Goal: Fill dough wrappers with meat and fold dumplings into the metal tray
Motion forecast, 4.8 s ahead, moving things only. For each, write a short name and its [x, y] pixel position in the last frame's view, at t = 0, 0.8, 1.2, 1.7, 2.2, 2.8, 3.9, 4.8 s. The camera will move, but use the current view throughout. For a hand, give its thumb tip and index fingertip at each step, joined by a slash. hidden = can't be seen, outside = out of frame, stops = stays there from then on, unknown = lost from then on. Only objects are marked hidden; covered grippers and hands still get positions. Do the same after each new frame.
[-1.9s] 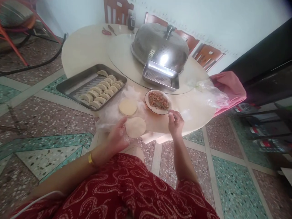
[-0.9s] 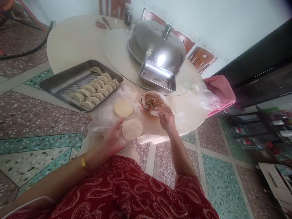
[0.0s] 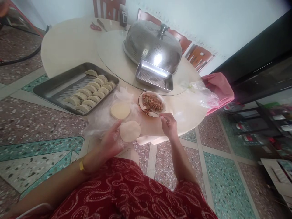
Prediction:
metal spoon: [158, 114] [157, 113] [151, 119] [140, 127] [143, 130] [147, 127] [156, 115] [157, 112]
right hand: [162, 116]/[158, 116] [164, 112]/[160, 113] [163, 123]/[158, 122] [155, 137]/[150, 135] [159, 140]/[154, 138] [160, 139]/[156, 136] [162, 120]/[158, 118] [164, 118]/[160, 117]

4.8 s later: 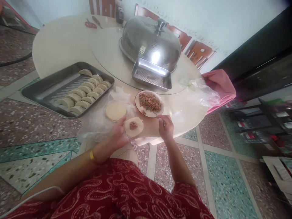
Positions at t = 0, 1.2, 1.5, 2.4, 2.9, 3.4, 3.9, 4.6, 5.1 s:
round dough wrapper: [134, 127] [139, 121] [134, 125] [96, 139] [94, 137] [95, 139] [94, 140] [96, 139] [94, 134]
metal spoon: [154, 113] [154, 121] [151, 127] [73, 182] [45, 186] [15, 188] [40, 184] [26, 180] [57, 165]
left hand: [128, 117]/[139, 118] [133, 112]/[144, 112] [127, 115]/[139, 115] [79, 127]/[102, 120] [77, 127]/[97, 119] [81, 129]/[97, 122] [79, 127]/[96, 120] [82, 128]/[98, 121] [78, 127]/[97, 119]
right hand: [161, 119]/[157, 117] [165, 128]/[160, 126] [165, 136]/[161, 133] [133, 160]/[121, 160] [112, 160]/[102, 158] [91, 153]/[82, 153] [104, 154]/[91, 156] [84, 151]/[84, 147] [109, 143]/[106, 139]

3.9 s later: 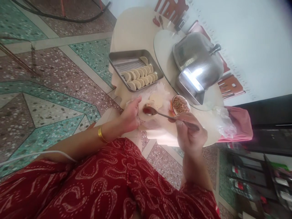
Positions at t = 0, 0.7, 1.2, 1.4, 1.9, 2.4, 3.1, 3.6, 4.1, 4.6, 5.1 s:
round dough wrapper: [147, 112] [147, 112] [146, 108] [147, 110] [148, 110] [149, 110] [150, 111] [149, 111] [154, 113] [163, 130] [164, 130]
metal spoon: [170, 117] [168, 111] [178, 113] [175, 112] [177, 112] [173, 113] [179, 110] [174, 108] [184, 119] [187, 118] [187, 118]
left hand: [143, 98]/[155, 99] [142, 99]/[154, 100] [139, 97]/[153, 98] [142, 98]/[155, 100] [143, 99]/[156, 101] [143, 98]/[157, 100] [146, 99]/[157, 101] [146, 98]/[157, 101] [153, 101]/[161, 104] [164, 117]/[172, 122] [162, 119]/[172, 123]
right hand: [176, 123]/[176, 119] [170, 114]/[170, 111] [185, 117]/[187, 114] [181, 117]/[181, 114] [186, 116]/[186, 112] [183, 124]/[180, 120] [191, 110]/[185, 115] [196, 105]/[190, 111] [193, 122]/[190, 122] [177, 130]/[170, 129] [196, 134]/[193, 129]

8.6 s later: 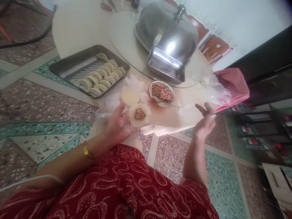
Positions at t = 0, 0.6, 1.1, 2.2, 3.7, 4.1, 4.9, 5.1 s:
round dough wrapper: [140, 115] [129, 112] [126, 109] [127, 109] [138, 111] [134, 115] [128, 111] [127, 110]
left hand: [124, 102]/[144, 102] [112, 101]/[135, 99] [105, 96]/[132, 94] [106, 95]/[132, 94] [119, 98]/[143, 97] [117, 97]/[142, 100] [111, 94]/[137, 97] [109, 92]/[136, 96]

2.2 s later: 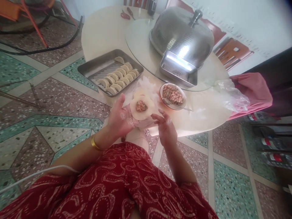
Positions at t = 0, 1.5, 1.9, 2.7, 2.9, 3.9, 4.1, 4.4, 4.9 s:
round dough wrapper: [141, 107] [151, 111] [148, 113] [143, 109] [142, 108] [132, 102] [134, 103] [137, 106] [137, 108]
left hand: [124, 93]/[147, 94] [135, 96]/[157, 97] [134, 95]/[157, 100] [130, 93]/[152, 97] [129, 91]/[151, 96] [114, 85]/[140, 84] [114, 87]/[141, 86] [120, 91]/[146, 92] [121, 93]/[147, 95]
right hand: [167, 122]/[159, 110] [217, 120]/[216, 108] [170, 122]/[168, 104] [169, 127]/[165, 108] [163, 129]/[158, 110] [144, 135]/[138, 120] [141, 138]/[133, 123] [134, 140]/[126, 126] [139, 138]/[132, 128]

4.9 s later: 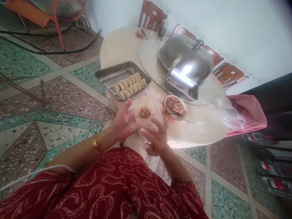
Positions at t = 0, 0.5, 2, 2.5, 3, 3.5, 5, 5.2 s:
round dough wrapper: [145, 113] [148, 126] [149, 134] [151, 134] [151, 130] [150, 129] [145, 123] [146, 123]
left hand: [133, 99]/[155, 103] [144, 108]/[160, 115] [153, 129]/[152, 137] [156, 130]/[155, 139] [155, 139]/[157, 121] [155, 136]/[155, 113] [145, 122]/[143, 124] [145, 122]/[144, 125]
right hand: [145, 141]/[140, 130] [159, 133]/[157, 131] [148, 139]/[147, 139] [152, 133]/[150, 132] [151, 132]/[153, 124] [149, 132]/[146, 128] [146, 126]/[147, 122] [146, 126]/[146, 118]

